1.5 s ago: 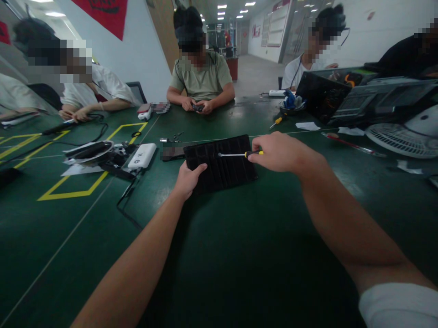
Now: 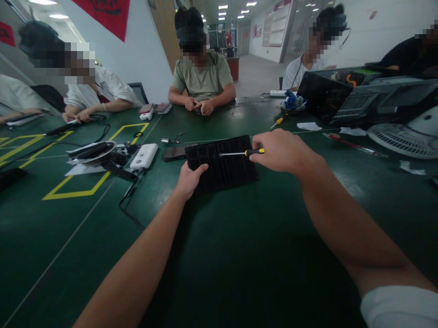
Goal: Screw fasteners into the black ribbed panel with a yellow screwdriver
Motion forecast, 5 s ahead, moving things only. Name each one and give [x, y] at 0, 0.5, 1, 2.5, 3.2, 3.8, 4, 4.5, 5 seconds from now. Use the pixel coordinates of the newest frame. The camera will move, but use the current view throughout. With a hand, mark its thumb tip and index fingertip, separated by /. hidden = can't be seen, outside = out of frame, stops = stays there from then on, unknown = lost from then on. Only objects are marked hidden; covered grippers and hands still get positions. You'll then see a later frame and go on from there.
right hand: [253, 156]/[255, 153] [251, 154]/[256, 152] [253, 156]/[257, 155] [250, 161]/[261, 167] [251, 152]/[253, 150] stops

